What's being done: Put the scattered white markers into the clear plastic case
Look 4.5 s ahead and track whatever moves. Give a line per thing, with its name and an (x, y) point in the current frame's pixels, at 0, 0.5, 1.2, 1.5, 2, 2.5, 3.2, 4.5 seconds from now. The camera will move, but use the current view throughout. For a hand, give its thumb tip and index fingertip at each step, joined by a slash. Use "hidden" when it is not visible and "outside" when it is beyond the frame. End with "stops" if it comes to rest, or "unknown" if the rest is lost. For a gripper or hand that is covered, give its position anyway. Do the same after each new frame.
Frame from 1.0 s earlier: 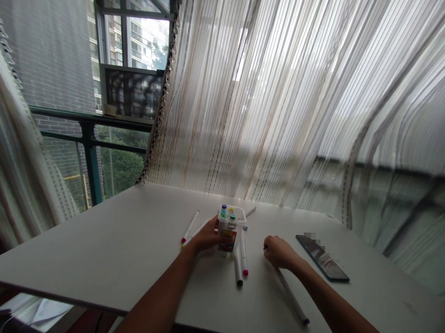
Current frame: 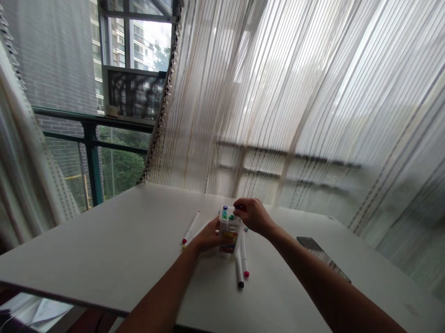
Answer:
right hand: (234, 211)/(231, 208) (235, 215)/(228, 215) (238, 211)/(232, 210) (249, 221)/(244, 217) (247, 237)/(237, 228) stops

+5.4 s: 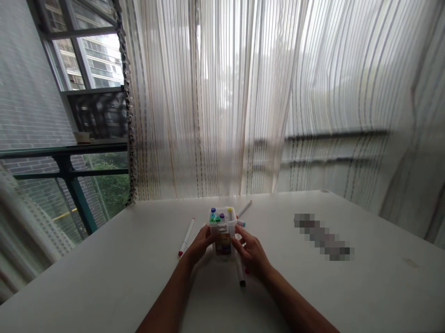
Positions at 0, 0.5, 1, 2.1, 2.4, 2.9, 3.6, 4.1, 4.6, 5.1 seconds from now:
left hand: (222, 233)/(228, 225) (224, 237)/(231, 226) (219, 231)/(228, 226) (220, 230)/(220, 214) (223, 219)/(216, 201) (223, 216)/(219, 203) (220, 219)/(219, 203) (227, 232)/(218, 208) (221, 228)/(221, 216) (221, 218)/(215, 203)
right hand: (232, 237)/(229, 228) (230, 249)/(229, 225) (234, 255)/(230, 225) stops

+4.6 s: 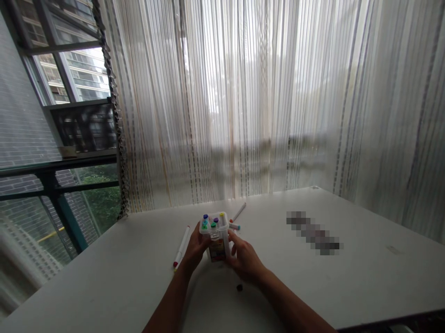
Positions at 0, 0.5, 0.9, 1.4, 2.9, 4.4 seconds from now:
left hand: (213, 234)/(213, 222) (212, 224)/(206, 209) (217, 238)/(213, 221) (206, 231)/(213, 221) (214, 236)/(212, 223) (212, 228)/(206, 213)

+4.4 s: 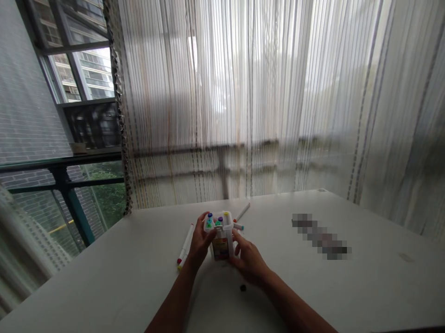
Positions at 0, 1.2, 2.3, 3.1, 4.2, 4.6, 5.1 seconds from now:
left hand: (216, 227)/(210, 212) (219, 235)/(215, 218) stops
right hand: (231, 259)/(228, 229) (231, 223)/(228, 212) (208, 214)/(209, 215) (213, 220)/(210, 219) (211, 211)/(218, 214) (214, 216)/(212, 214) (214, 215)/(214, 214)

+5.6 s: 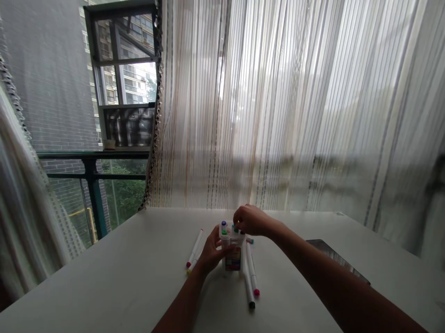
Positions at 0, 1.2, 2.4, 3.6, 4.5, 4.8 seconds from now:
white marker with teal caps: (234, 243) (234, 232) (230, 247) stops

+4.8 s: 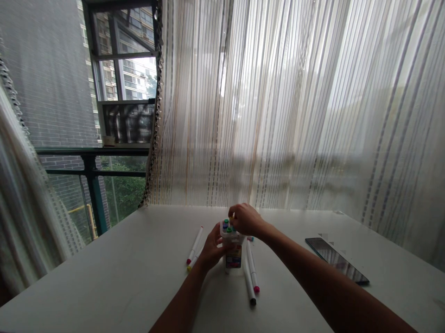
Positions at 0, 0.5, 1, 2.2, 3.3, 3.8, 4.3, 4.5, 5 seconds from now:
right hand: (232, 219)/(229, 218) (232, 222)/(229, 222) (243, 231)/(241, 230) (230, 219)/(230, 222) (236, 219)/(234, 220) (242, 220)/(234, 219) (235, 224)/(235, 225) (235, 220)/(236, 224) (232, 219)/(231, 221)

